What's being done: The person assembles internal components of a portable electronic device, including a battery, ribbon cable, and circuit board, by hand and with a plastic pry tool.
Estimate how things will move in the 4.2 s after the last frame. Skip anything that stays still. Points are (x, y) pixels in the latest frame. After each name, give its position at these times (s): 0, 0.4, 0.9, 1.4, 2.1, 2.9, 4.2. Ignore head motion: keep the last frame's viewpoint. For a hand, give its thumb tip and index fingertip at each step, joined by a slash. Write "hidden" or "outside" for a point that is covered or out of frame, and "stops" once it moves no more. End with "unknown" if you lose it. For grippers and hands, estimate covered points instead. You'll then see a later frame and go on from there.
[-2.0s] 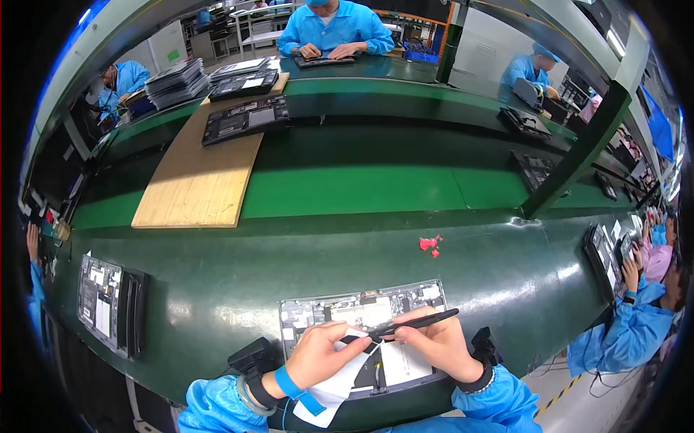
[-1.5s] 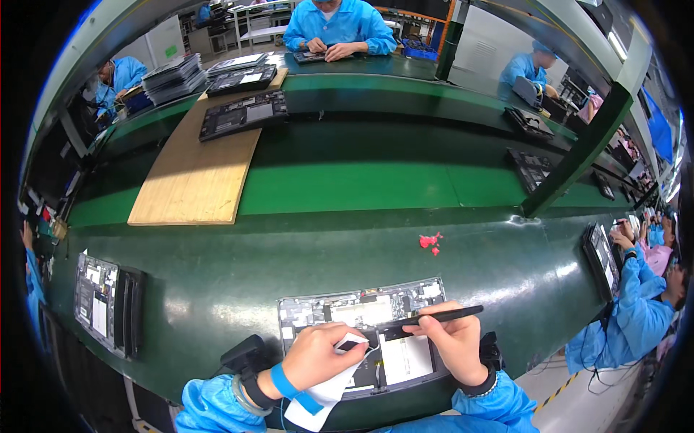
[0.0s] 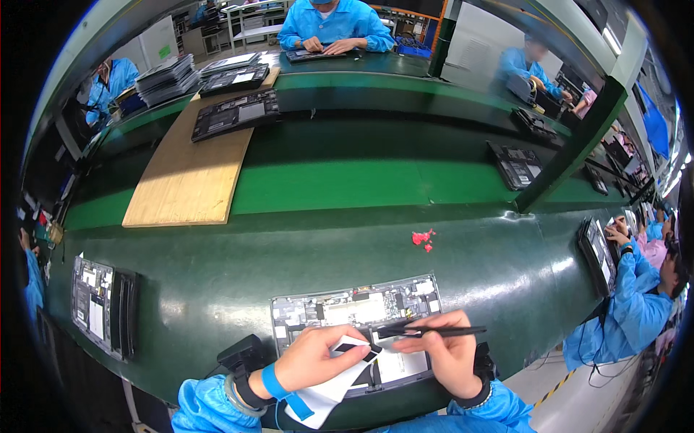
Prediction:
black tweezers: (436, 331) (427, 332) (423, 339) (457, 268) (437, 258) (438, 321) (395, 306)
white backing sheet with black tape strips: (327, 390) (338, 390) (336, 392) (342, 381) (347, 377) (350, 368) (288, 365)
left hand: (366, 353)/(367, 342) (374, 348)/(371, 339) (375, 348)/(368, 340) (393, 336)/(392, 329) (401, 322)/(398, 318) (374, 344)/(372, 336) (324, 339)/(318, 332)
right hand: (425, 334)/(430, 323) (410, 342)/(407, 325) (404, 347)/(403, 335) (443, 273)/(441, 274) (424, 271)/(423, 273) (416, 334)/(416, 319) (377, 310)/(384, 302)

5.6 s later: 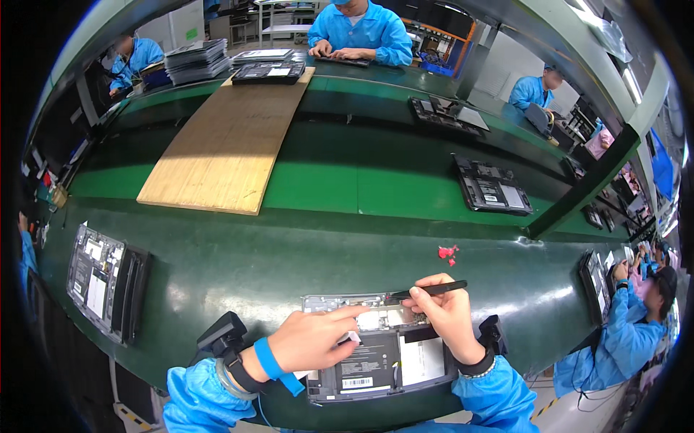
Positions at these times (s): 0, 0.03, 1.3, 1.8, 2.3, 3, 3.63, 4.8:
black tweezers: (430, 289) (430, 289) (476, 265) (468, 341) (442, 206) (468, 205) (485, 205) (442, 323)
white backing sheet with black tape strips: (309, 370) (308, 373) (279, 357) (296, 397) (252, 357) (329, 272) (363, 272) (350, 380)
open tablet chassis with battery: (378, 347) (378, 347) (378, 347) (378, 337) (332, 250) (282, 102) stops
open tablet chassis with battery: (491, 185) (491, 185) (491, 185) (491, 185) (491, 185) (491, 185) (429, 189) (376, 327)
left hand: (353, 344)/(344, 336) (353, 345)/(345, 337) (290, 314)/(288, 316) (307, 392)/(310, 392) (253, 340)/(257, 343) (352, 229)/(350, 218) (369, 233)/(368, 232) (379, 340)/(376, 334)
right hand: (416, 292)/(418, 286) (415, 291)/(417, 286) (465, 265)/(465, 261) (463, 352)/(453, 353) (428, 223)/(415, 225) (435, 135)/(437, 131) (478, 209)/(473, 217) (426, 334)/(420, 318)

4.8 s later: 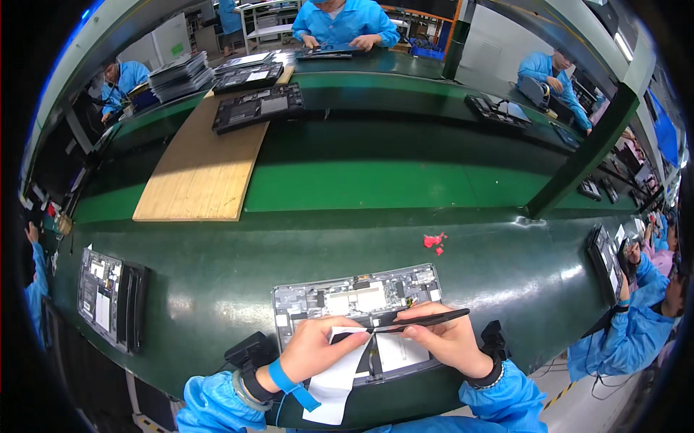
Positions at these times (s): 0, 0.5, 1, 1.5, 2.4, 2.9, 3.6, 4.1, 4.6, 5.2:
black tweezers: (425, 319) (419, 322) (434, 320) (416, 307) (430, 303) (420, 322) (455, 258) (440, 251) (459, 237) (388, 331)
white backing sheet with black tape strips: (334, 379) (329, 382) (327, 380) (302, 394) (300, 390) (332, 381) (330, 360) (334, 363) (338, 359) (340, 386)
left hand: (362, 338)/(360, 332) (361, 343)/(361, 337) (357, 339)/(355, 333) (357, 345)/(353, 341) (364, 343)/(358, 340) (361, 338)/(359, 333) (392, 330)/(388, 324) (398, 325)/(395, 320) (397, 303)/(397, 301) (349, 342)/(347, 336)
right hand: (407, 331)/(401, 315) (402, 334)/(395, 320) (416, 328)/(413, 319) (398, 310)/(406, 306) (412, 306)/(415, 299) (408, 331)/(403, 317) (446, 260)/(442, 259) (427, 259)/(426, 260) (445, 240)/(442, 237) (368, 347)/(364, 321)

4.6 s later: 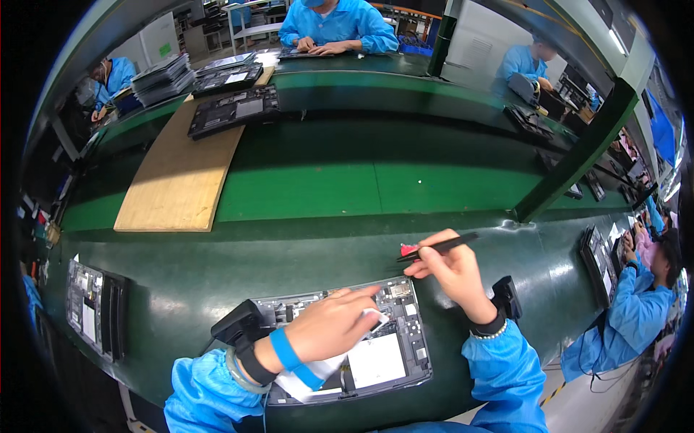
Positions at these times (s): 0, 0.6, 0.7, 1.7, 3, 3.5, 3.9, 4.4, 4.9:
black tweezers: (439, 247) (359, 350) (356, 353) (367, 352) (394, 330) (372, 313) (352, 298) (414, 306) (471, 308)
white backing sheet with black tape strips: (310, 375) (313, 402) (311, 403) (290, 405) (283, 409) (262, 391) (262, 390) (263, 392) (252, 394)
left hand: (371, 318)/(372, 315) (321, 358)/(320, 351) (321, 358)/(319, 352) (321, 362)/(320, 356) (319, 365)/(316, 359) (301, 337)/(293, 333) (296, 343)/(288, 338) (298, 342)/(285, 336) (264, 348)/(267, 347)
right hand: (423, 250)/(420, 246) (339, 365)/(333, 339) (336, 363)/(334, 342) (343, 358)/(338, 338) (372, 339)/(369, 326) (350, 320)/(356, 309) (333, 303)/(342, 296) unknown

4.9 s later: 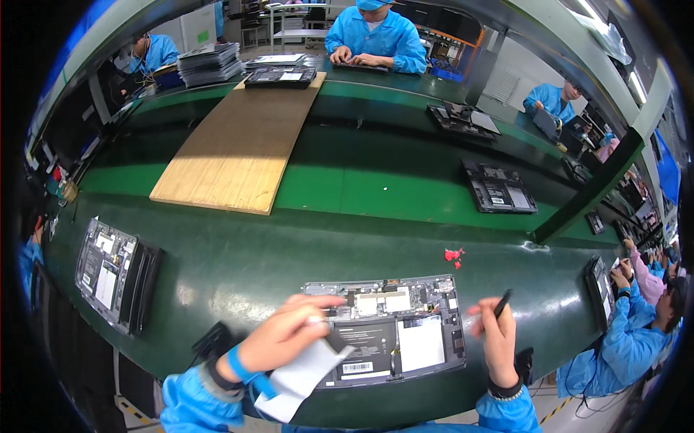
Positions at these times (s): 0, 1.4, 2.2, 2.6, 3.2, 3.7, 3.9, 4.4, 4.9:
black tweezers: (499, 307) hidden hidden (452, 320) (428, 329) (441, 310) (437, 310) (434, 311) (460, 325)
white backing sheet with black tape strips: (304, 377) (428, 239) (313, 407) (344, 387) (351, 391) (340, 385) (335, 384) (336, 383) (371, 380)
open tablet chassis with battery: (499, 187) (474, 192) (382, 326) stops
left hand: (324, 330)/(324, 330) (434, 188)/(438, 196) (295, 379)/(295, 382) (376, 345)/(375, 334) (382, 346)/(372, 343) (384, 338)/(376, 333) (384, 341)/(377, 335) (384, 342)/(377, 335) (397, 341)/(390, 333)
right hand: (487, 307)/(481, 306) (511, 197)/(516, 201) (476, 331)/(469, 332) (438, 328)/(434, 320) (410, 340)/(409, 325) (424, 315)/(432, 307) (419, 313)/(426, 308) (417, 313)/(422, 308) (449, 327)/(455, 316)

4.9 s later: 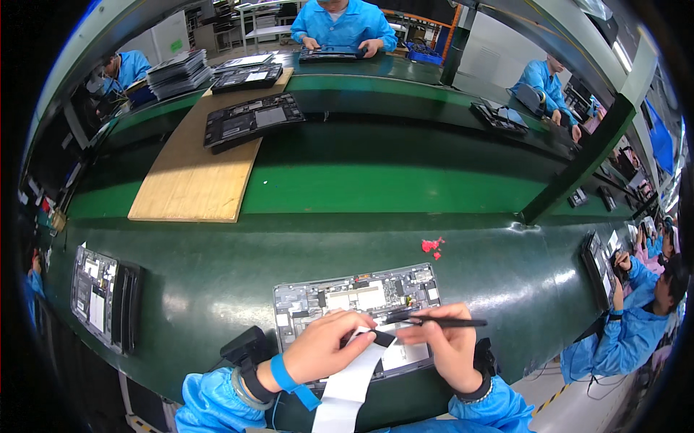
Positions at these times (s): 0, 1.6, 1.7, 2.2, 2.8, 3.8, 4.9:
black tweezers: (439, 322) (440, 253) (438, 250) (435, 248) (434, 248) (409, 324) (389, 287)
white backing sheet with black tape strips: (349, 383) (338, 365) (336, 365) (336, 364) (337, 361) (322, 378) (282, 365)
left hand: (373, 341)/(365, 333) (392, 317)/(386, 310) (392, 317)/(386, 310) (393, 317)/(389, 310) (397, 314)/(391, 307) (352, 344)/(349, 340) (328, 321)/(321, 314)
right hand: (427, 324)/(433, 312) (432, 259)/(429, 258) (426, 259)/(425, 259) (424, 260)/(423, 259) (424, 261)/(422, 259) (389, 337)/(390, 321) (369, 291)/(378, 286)

